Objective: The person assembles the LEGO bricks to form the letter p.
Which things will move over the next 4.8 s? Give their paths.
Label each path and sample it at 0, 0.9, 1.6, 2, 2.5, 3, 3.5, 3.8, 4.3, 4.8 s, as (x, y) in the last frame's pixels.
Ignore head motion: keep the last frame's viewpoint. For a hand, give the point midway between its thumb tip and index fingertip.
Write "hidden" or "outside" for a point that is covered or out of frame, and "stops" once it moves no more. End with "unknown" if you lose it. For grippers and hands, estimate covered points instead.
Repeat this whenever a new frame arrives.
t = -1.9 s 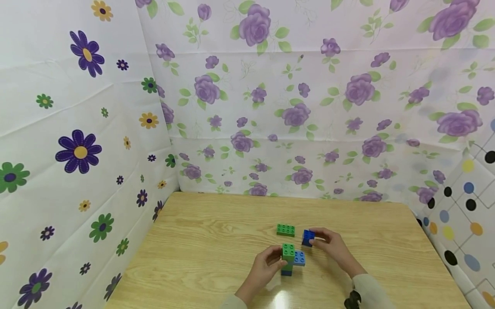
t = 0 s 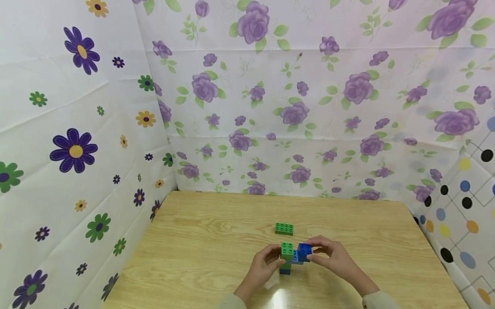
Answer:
right hand: (302, 246) (302, 246) (301, 234) (299, 222) (292, 220) (286, 221) (285, 228) (285, 230) (287, 228) (289, 227)

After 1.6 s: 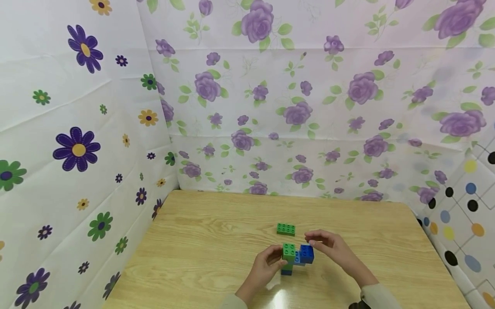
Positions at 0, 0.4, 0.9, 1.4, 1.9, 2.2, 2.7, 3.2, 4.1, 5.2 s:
long green LEGO brick: (286, 229) (286, 229) (286, 229) (286, 229) (287, 229) (288, 230) (289, 230) (292, 230) (293, 228) (298, 244)
right hand: (304, 235) (301, 222) (294, 221) (288, 221) (287, 229) (287, 230) (289, 229) (291, 227) (293, 227) (298, 241)

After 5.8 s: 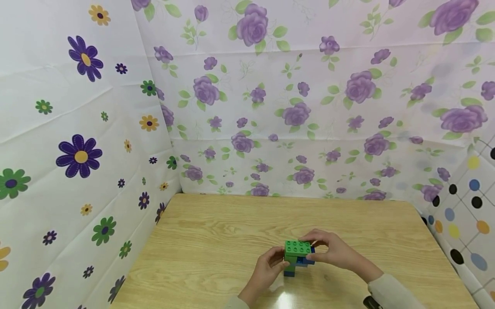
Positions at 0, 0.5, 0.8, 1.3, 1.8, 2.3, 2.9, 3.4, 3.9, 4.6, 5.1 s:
long green LEGO brick: (298, 248) (297, 248) (297, 248) (298, 248) (298, 247) (297, 249) (297, 249) (297, 249) (297, 249) (296, 247) (293, 239)
right hand: (299, 244) (297, 244) (297, 244) (290, 243) (286, 244) (291, 239) (294, 242) (303, 242) (311, 250) (309, 248) (306, 242)

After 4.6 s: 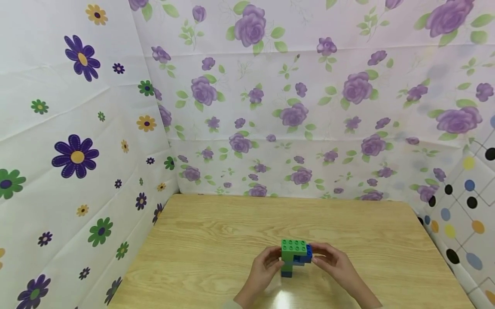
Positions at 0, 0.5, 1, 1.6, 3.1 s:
dark blue square LEGO brick: (308, 254) (304, 250) (300, 246) (297, 246) (294, 246)
long green LEGO brick: (294, 247) (291, 239) (288, 234) stops
right hand: (307, 248) (303, 242) (300, 238) (297, 239) (294, 244)

